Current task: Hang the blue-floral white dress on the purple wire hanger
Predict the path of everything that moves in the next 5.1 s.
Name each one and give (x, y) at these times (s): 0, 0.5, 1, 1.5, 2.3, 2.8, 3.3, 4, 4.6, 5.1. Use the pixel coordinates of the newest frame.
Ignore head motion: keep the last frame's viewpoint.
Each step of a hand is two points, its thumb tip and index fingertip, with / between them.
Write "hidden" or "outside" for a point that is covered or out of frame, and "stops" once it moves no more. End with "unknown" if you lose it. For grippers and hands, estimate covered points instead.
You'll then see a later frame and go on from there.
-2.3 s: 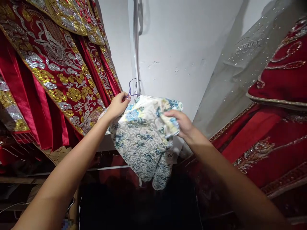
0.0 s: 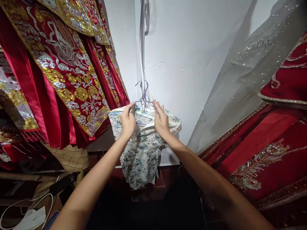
blue-floral white dress: (143, 144) (143, 138) (147, 138) (151, 141) (147, 141) (147, 142) (147, 142) (151, 144) (148, 139) (156, 141)
left hand: (131, 114)/(136, 105) (135, 136)/(134, 130) (146, 159)/(146, 152) (150, 164)/(151, 165) (149, 165)/(149, 157) (146, 164)/(147, 163) (142, 154)/(143, 155) (150, 116)/(150, 115) (144, 124)/(144, 122) (149, 146)/(150, 143)
right hand: (158, 113)/(154, 99) (145, 142)/(145, 133) (148, 156)/(146, 158) (153, 161)/(155, 157) (153, 161)/(152, 164) (147, 171)/(150, 165) (144, 170)/(147, 177) (158, 139)/(157, 129) (146, 116)/(144, 119) (189, 105)/(186, 113)

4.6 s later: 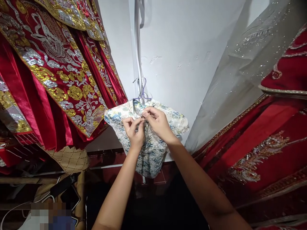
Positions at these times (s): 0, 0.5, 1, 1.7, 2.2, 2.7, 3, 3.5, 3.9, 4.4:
blue-floral white dress: (147, 136) (155, 138) (167, 144) (141, 169) (141, 177) (137, 159) (147, 159) (161, 159) (151, 156) (149, 152)
left hand: (143, 121)/(143, 119) (149, 143)/(150, 140) (131, 112)/(132, 113) (148, 154)/(149, 161) (133, 144)/(141, 150) (119, 155)/(111, 162) (133, 156)/(130, 167) (146, 163)/(144, 164) (122, 152)/(124, 149) (120, 116)/(121, 119)
right hand: (144, 112)/(142, 116) (188, 100)/(185, 108) (213, 135)/(216, 147) (151, 134)/(141, 144) (140, 172)/(140, 172) (148, 125)/(142, 116) (162, 127)/(155, 123) (170, 135)/(161, 128) (178, 130)/(167, 124) (174, 128)/(167, 128)

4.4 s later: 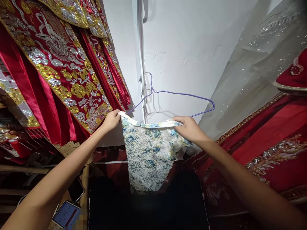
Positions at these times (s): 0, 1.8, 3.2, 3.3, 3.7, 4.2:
blue-floral white dress: (150, 150) (153, 143) (154, 135) (151, 133) (143, 135) (138, 133)
purple wire hanger: (163, 104) (154, 89) (144, 102) (143, 103) (141, 105) (141, 105)
left hand: (122, 114)/(122, 117) (132, 92)/(134, 91) (137, 98)/(141, 96) (136, 98)/(141, 97) (132, 102)/(137, 96) (136, 155)/(137, 146)
right hand: (176, 127)/(168, 127) (193, 118)/(181, 117) (154, 147)/(151, 155) (150, 135)/(149, 149) (142, 152)/(141, 161) (141, 158)/(143, 170)

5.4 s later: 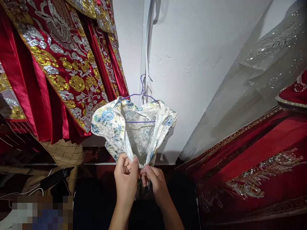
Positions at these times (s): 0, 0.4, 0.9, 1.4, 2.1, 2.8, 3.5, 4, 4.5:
blue-floral white dress: (135, 137) (136, 138) (144, 135) (146, 137) (142, 138) (142, 140) (140, 138) (137, 137) (145, 162)
left hand: (138, 157)/(134, 162) (140, 160)/(144, 157) (143, 165)/(145, 163) (151, 169)/(154, 173) (148, 171)/(149, 176) (140, 167)/(138, 171) (143, 109)/(145, 109) (98, 127)/(100, 130) (148, 150)/(153, 150)
right hand: (146, 165)/(137, 178) (147, 165)/(141, 180) (144, 164)/(142, 179) (154, 169)/(152, 191) (151, 165)/(146, 180) (151, 103)/(147, 108) (144, 112)/(140, 123) (138, 149)/(138, 162) unknown

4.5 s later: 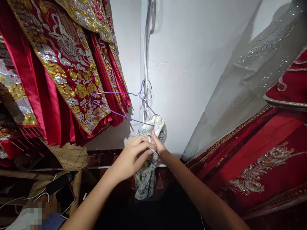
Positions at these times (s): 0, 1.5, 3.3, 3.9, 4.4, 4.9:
blue-floral white dress: (148, 160) (133, 149) (149, 136) (111, 176) (145, 147) (142, 148)
purple wire hanger: (130, 105) (148, 112) (128, 100) (120, 140) (157, 102) (148, 111)
left hand: (150, 149)/(155, 149) (118, 116)/(120, 113) (127, 102)/(125, 103) (151, 114)/(158, 118) (111, 131)/(122, 132) (116, 156)/(119, 153)

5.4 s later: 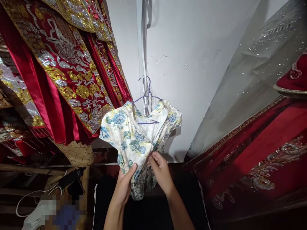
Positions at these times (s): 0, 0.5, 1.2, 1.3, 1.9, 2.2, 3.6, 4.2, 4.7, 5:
blue-floral white dress: (140, 144) (152, 137) (151, 136) (151, 133) (149, 137) (148, 132) (146, 150) (146, 144) (157, 144) (163, 143)
left hand: (134, 162)/(129, 152) (150, 164)/(149, 157) (161, 170)/(163, 172) (160, 167)/(163, 169) (129, 105)/(130, 104) (107, 135)/(108, 138) (122, 150)/(117, 152) (130, 111)/(132, 110) (129, 105)/(129, 108) (127, 107)/(124, 116)
right hand: (149, 155)/(150, 160) (150, 162)/(150, 169) (160, 106)/(156, 111) (161, 106)/(156, 110) (152, 123)/(151, 128) (152, 142)/(149, 146) (155, 114)/(153, 108) (167, 125)/(162, 126) (186, 109)/(186, 110) unknown

